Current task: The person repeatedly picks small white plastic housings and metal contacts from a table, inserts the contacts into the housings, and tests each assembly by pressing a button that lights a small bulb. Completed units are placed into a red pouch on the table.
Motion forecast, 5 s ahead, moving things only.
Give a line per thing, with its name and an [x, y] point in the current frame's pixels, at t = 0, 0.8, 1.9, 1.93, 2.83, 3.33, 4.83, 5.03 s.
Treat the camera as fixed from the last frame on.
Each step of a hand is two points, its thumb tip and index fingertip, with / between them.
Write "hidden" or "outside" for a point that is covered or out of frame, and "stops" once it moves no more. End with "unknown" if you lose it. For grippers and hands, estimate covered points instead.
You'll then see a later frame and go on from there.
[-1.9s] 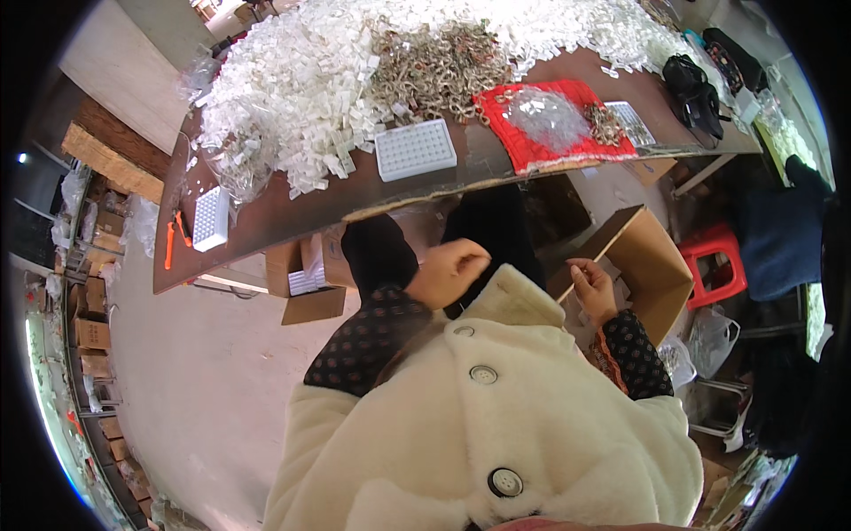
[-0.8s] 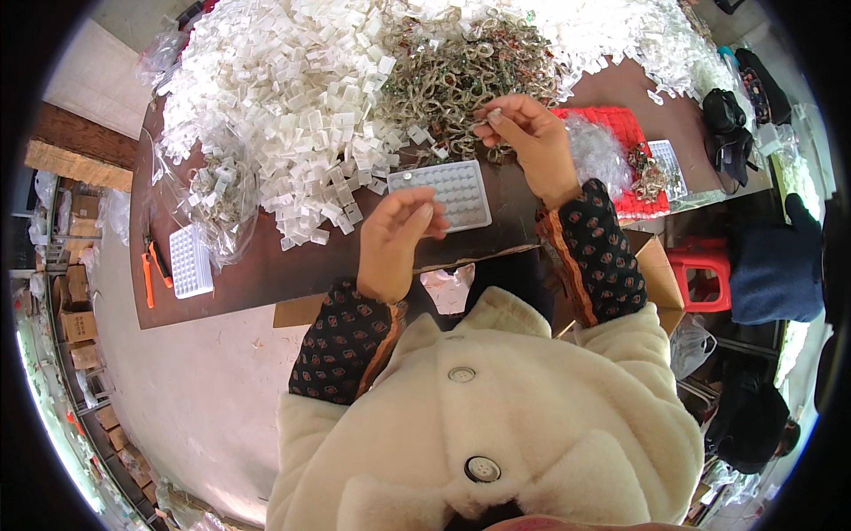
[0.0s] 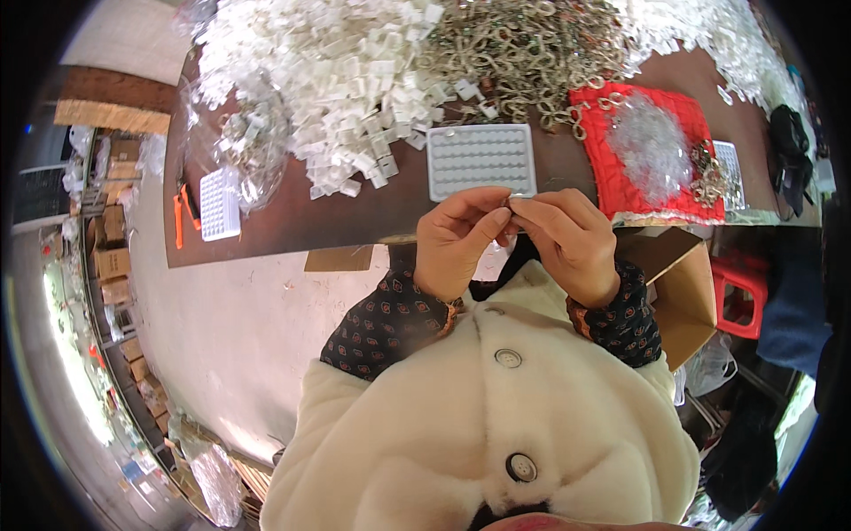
white hinged plastic housing: hidden [343, 164] [455, 230] [455, 230] [457, 217] [457, 227] [533, 219] [548, 224]
coiled wire light bundle: [517, 200] [527, 233] [521, 255] [521, 255] [515, 246] [514, 241] [566, 287] [571, 297]
left hand: [501, 217]/[507, 193] [349, 170]/[332, 161] [464, 253]/[451, 226] [464, 254]/[451, 226] [469, 244]/[450, 229] [470, 248]/[448, 238] [531, 254]/[518, 230] [545, 258]/[530, 234]
right hand: [525, 223]/[523, 205] [512, 232]/[507, 215] [495, 249]/[488, 233] [494, 249]/[487, 234] [487, 251]/[483, 223] [487, 251]/[489, 223] [576, 265]/[560, 244] [578, 273]/[574, 248]

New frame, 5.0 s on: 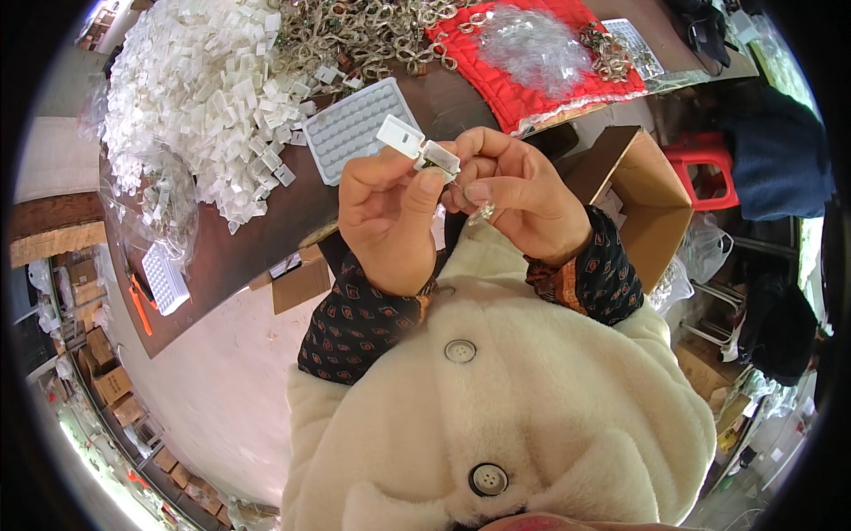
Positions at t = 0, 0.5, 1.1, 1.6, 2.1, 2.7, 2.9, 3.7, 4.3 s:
white hinged plastic housing: [416, 145] [429, 140] [431, 142] [429, 145] [419, 140] [428, 145] [422, 138] [418, 142] [427, 164]
coiled wire light bundle: [481, 210] [493, 191] [479, 188] [494, 210] [460, 180] [486, 224] [463, 197] [493, 173] [509, 169]
left hand: [432, 181]/[401, 162] [447, 174]/[413, 158] [448, 176]/[419, 161] [442, 183]/[416, 162] [435, 173]/[405, 158] [438, 176]/[413, 158] [440, 169]/[407, 155] [437, 171]/[405, 158] [455, 187]/[418, 177]
right hand: [475, 180]/[461, 158] [496, 182]/[497, 148] [485, 191]/[495, 193] [512, 164]/[465, 165] [483, 192]/[483, 155] [481, 188]/[466, 165] [477, 184]/[483, 161] [464, 191]/[478, 145] [476, 188]/[491, 151]

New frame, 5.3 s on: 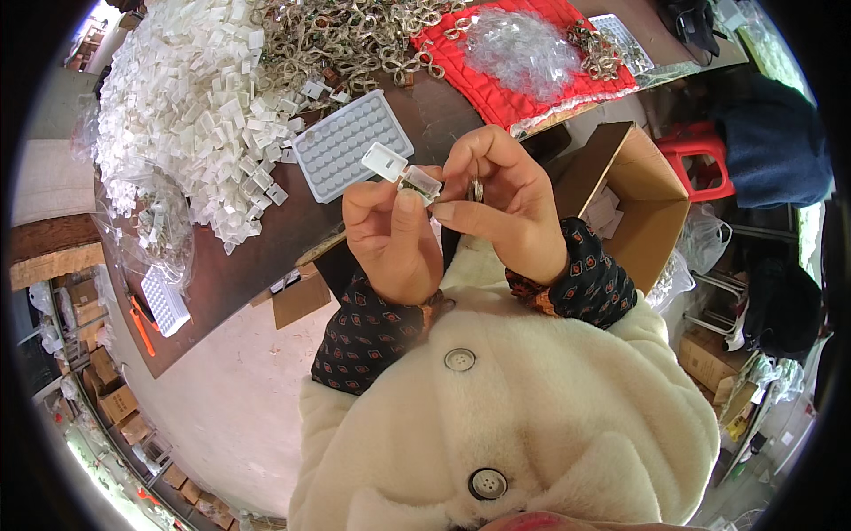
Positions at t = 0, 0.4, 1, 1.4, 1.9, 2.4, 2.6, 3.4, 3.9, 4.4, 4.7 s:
white hinged plastic housing: [400, 171] [402, 166] [396, 179] [381, 174] [386, 187] [378, 173] [374, 194] [309, 199] [309, 184] [320, 202] [313, 209]
coiled wire light bundle: [476, 190] [463, 208] [469, 196] [452, 202] [464, 198] [436, 213] [418, 230] [342, 229] [348, 234] [355, 239] [347, 243]
left hand: [403, 204]/[389, 188] [393, 195]/[398, 181] [419, 205]/[384, 196] [396, 200]/[368, 192] [404, 211]/[375, 202] [386, 207]/[369, 192] [372, 222]/[365, 206] [303, 223]/[302, 211] [310, 211]/[302, 196] [312, 227]/[312, 215] [305, 234]/[307, 223]
right hand: [445, 211]/[451, 171] [442, 214]/[433, 188] [445, 205]/[447, 166] [428, 215]/[437, 176] [440, 205]/[449, 165] [425, 219]/[414, 193] [426, 230]/[411, 204] [327, 131]/[319, 126] [335, 189]/[318, 183] [383, 180]/[373, 166] [382, 173]/[374, 163]

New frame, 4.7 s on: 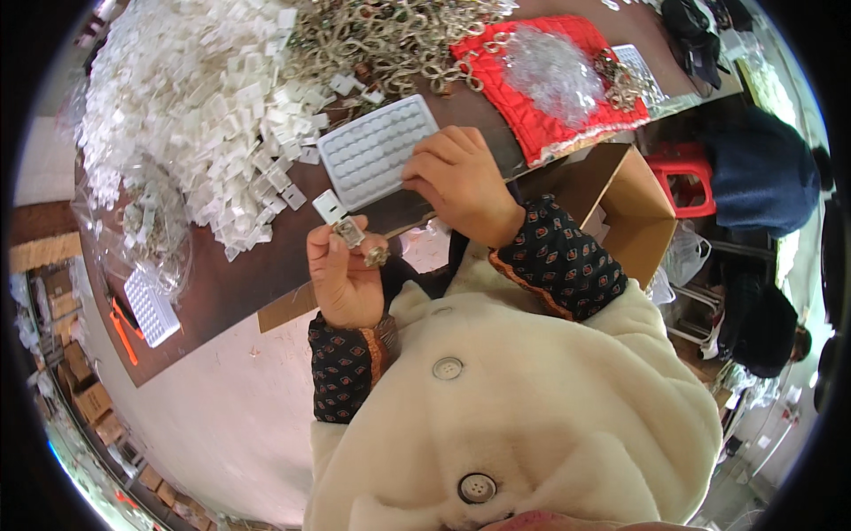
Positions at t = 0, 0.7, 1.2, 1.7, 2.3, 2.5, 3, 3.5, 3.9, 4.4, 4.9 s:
white hinged plastic housing: [338, 218] [344, 222] [390, 223] [393, 214] [404, 185] [403, 188] [404, 183] [409, 184] [408, 186] [389, 194] [417, 212]
coiled wire light bundle: [375, 256] [379, 268] [420, 270] [422, 259] [440, 232] [441, 234] [436, 234] [438, 238] [433, 235] [426, 249] [432, 264]
white dimpled tray lid: [379, 150] [629, 213] hidden hidden hidden hidden hidden hidden hidden hidden hidden
small silver button batteries: hidden hidden hidden hidden [418, 194] [414, 202] hidden hidden hidden hidden [420, 227]
left hand: [328, 245]/[331, 233] [332, 239]/[353, 222] [376, 254]/[377, 233] [379, 237]/[378, 221] [398, 216]/[388, 198] [401, 218]/[391, 200] [401, 214]/[398, 204] [411, 214]/[410, 205] [402, 213]/[405, 206] [386, 221]/[384, 211] [392, 230]/[397, 222]
right hand: [413, 184]/[410, 173] [619, 234]/[625, 232] [483, 166]/[478, 154] [440, 162]/[427, 150] [436, 189]/[433, 176] [432, 196]/[426, 185] [434, 204]/[420, 196] [430, 206]/[420, 197] [430, 209]/[415, 202] [429, 228]/[403, 202] [424, 206]/[412, 189]

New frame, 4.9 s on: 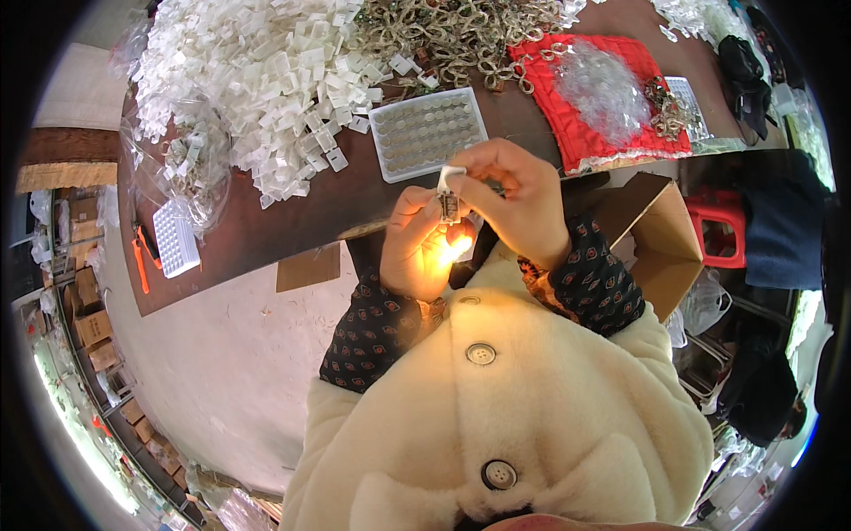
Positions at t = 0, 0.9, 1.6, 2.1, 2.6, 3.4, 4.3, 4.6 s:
white hinged plastic housing: [451, 191] [438, 203] [466, 211] [479, 207] [480, 213] [465, 189] [449, 190] [451, 197]
coiled wire light bundle: [456, 244] [456, 241] [468, 251] [473, 250] [478, 252] [469, 223] hidden hidden
left hand: [424, 205]/[431, 198] [421, 203]/[436, 200] [449, 214]/[452, 217] [460, 206]/[469, 203] [458, 209]/[469, 208] [445, 195]/[455, 184] [425, 188]/[431, 176] [430, 194]/[434, 182]
right hand: [459, 186]/[450, 169] [462, 213]/[445, 201] [615, 149]/[616, 138] [593, 137]/[595, 134] [585, 123]/[589, 121] [600, 122]/[605, 111] [464, 190]/[458, 178] [466, 196]/[458, 187]

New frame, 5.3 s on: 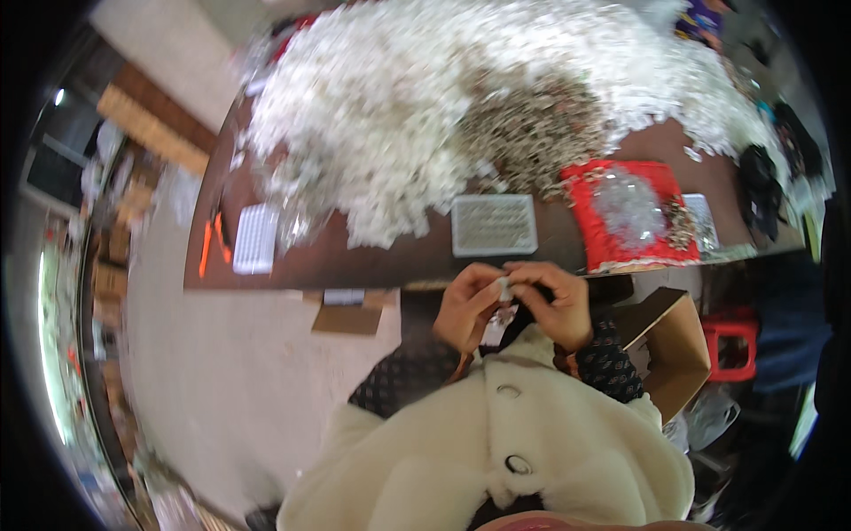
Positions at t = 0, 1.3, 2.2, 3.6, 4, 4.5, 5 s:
white hinged plastic housing: [504, 288] hidden hidden [430, 265] hidden hidden hidden
coiled wire light bundle: [504, 316] [407, 311] [436, 316] [447, 306] [463, 305] stops
white hinged plastic housing: hidden hidden [428, 255] [448, 239] [434, 241] [452, 250] [455, 253]
left hand: [494, 287]/[498, 279] [400, 263]/[398, 257] [432, 268]/[430, 260] [458, 254]/[445, 242] [445, 250]/[441, 244] [462, 268]/[447, 248] [464, 270]/[451, 254]
right hand: [521, 287]/[514, 276] [425, 217]/[423, 207] [464, 177]/[467, 165] [479, 255]/[471, 237] [482, 267]/[466, 244] [482, 261]/[479, 247] [482, 265]/[477, 252]

